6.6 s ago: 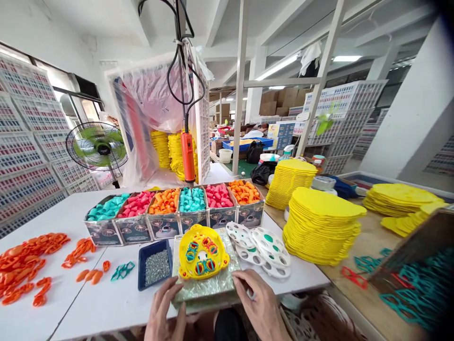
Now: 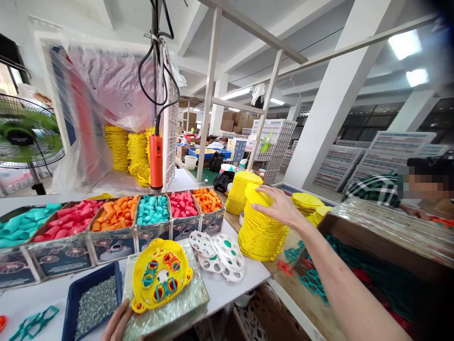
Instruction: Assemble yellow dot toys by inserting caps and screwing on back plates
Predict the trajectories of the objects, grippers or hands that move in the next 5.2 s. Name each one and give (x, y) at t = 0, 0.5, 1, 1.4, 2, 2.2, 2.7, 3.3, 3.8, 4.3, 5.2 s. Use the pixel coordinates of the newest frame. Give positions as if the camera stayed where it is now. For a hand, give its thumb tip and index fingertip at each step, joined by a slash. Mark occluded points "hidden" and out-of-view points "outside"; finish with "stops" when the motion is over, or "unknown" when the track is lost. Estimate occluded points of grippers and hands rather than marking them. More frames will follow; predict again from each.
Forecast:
yellow plastic back plate: (261, 196) (175, 308) (158, 339) (164, 306) (157, 273) stops
right hand: (252, 206)/(254, 192) outside/(169, 290) outside/(152, 323) outside/(164, 287) (153, 321)/(157, 263) (153, 321)/(157, 263) (151, 321)/(158, 264) (151, 310)/(155, 265) (150, 312)/(156, 264) (165, 284)/(160, 260) (168, 284)/(162, 261)

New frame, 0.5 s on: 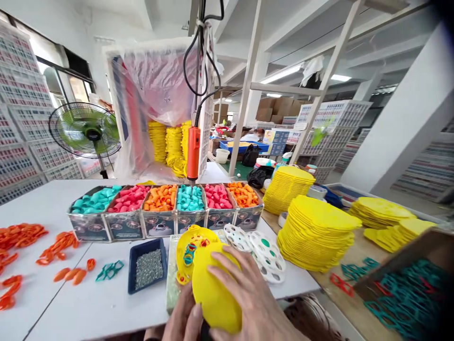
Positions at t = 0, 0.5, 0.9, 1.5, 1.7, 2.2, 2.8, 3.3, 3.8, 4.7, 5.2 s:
yellow plastic back plate: (215, 287) (203, 307) (205, 282) (197, 253) stops
right hand: (217, 334)/(208, 270) outside/(197, 293) outside/(203, 266) (195, 292)/(196, 244) (195, 291)/(195, 244) (193, 291)/(196, 245) (193, 282)/(194, 245) (192, 283)/(194, 245) (203, 264)/(198, 242) stops

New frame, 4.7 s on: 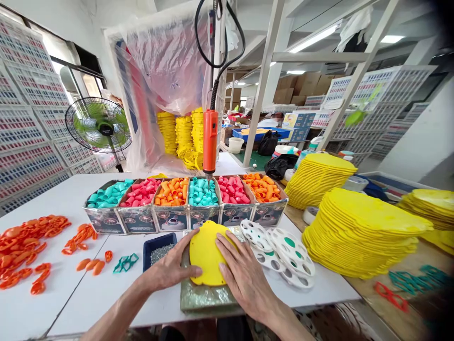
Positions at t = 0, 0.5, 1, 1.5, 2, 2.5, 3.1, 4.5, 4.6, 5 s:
left hand: (203, 270)/(199, 230) (205, 267)/(200, 228) (218, 282)/(205, 232) (220, 277)/(209, 232) (220, 274)/(205, 232) (217, 270)/(204, 233) (174, 254)/(175, 249) (163, 262)/(167, 266) (164, 260)/(167, 266) (168, 251)/(169, 256)
right hand: (221, 265)/(214, 241) (221, 264)/(214, 241) (224, 264)/(214, 241) (226, 266)/(215, 242) (228, 279)/(226, 247) (231, 286)/(227, 256) (245, 265)/(239, 249) stops

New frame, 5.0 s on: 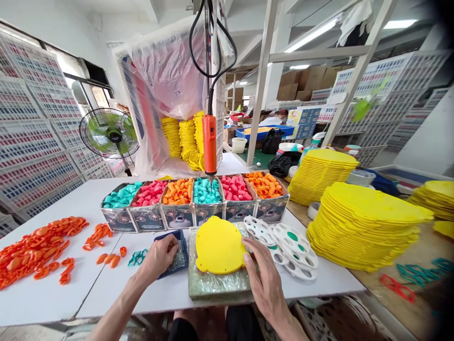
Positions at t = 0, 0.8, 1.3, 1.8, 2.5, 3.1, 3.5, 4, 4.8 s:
left hand: (177, 246)/(178, 250) (176, 245)/(178, 250) (176, 254)/(178, 259) (179, 245)/(180, 250) (179, 245)/(180, 256) (185, 253)/(184, 267) (183, 262)/(181, 276) (184, 261)/(183, 275) (206, 267)/(203, 286)

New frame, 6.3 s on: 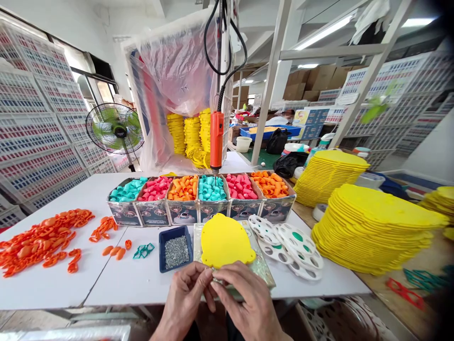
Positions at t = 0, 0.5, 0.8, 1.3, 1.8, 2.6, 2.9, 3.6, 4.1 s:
small silver screws: (212, 274) (213, 275) (213, 274) (215, 274) (215, 275) (215, 276) (215, 276) (212, 277) (207, 281)
left hand: (215, 269)/(216, 284) (215, 270)/(214, 290) (215, 269)/(215, 291) (215, 270)/(216, 290) (216, 271)/(217, 290) (217, 274)/(219, 290) (216, 275)/(220, 289) (214, 273)/(217, 287) (206, 278)/(208, 293)
right hand: (218, 282)/(215, 280) (217, 281)/(215, 282) (218, 281)/(215, 283) (220, 280)/(217, 284) (220, 278)/(218, 283) (220, 280)/(216, 283) (220, 281)/(217, 285) (217, 282)/(213, 283) (208, 284)/(208, 288)

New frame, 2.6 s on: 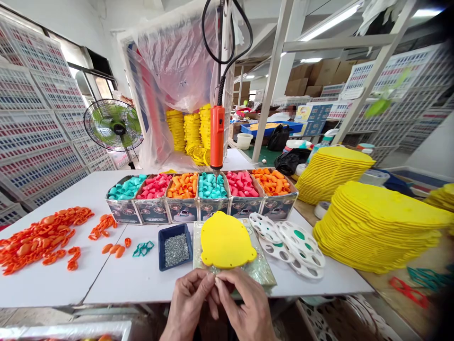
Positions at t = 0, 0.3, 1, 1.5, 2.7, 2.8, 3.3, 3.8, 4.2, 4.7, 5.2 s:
small silver screws: (215, 276) (215, 276) (212, 277) (206, 281) (204, 232) (204, 225) (215, 208) (220, 207) (229, 219) (230, 224) (218, 211)
left hand: (216, 274)/(219, 290) (216, 275)/(219, 289) (213, 273)/(217, 287) (206, 278)/(208, 292) (205, 231)/(206, 239) (206, 225)/(207, 232) (215, 206)/(216, 212) (219, 205)/(220, 211) (231, 220)/(228, 230) (231, 220)/(228, 235) (220, 209)/(217, 222)
right hand: (220, 280)/(216, 283) (219, 281)/(217, 285) (217, 282)/(213, 283) (208, 284)/(208, 287) (243, 251)/(240, 253) (247, 247)/(243, 249) (249, 241)/(245, 240) unknown

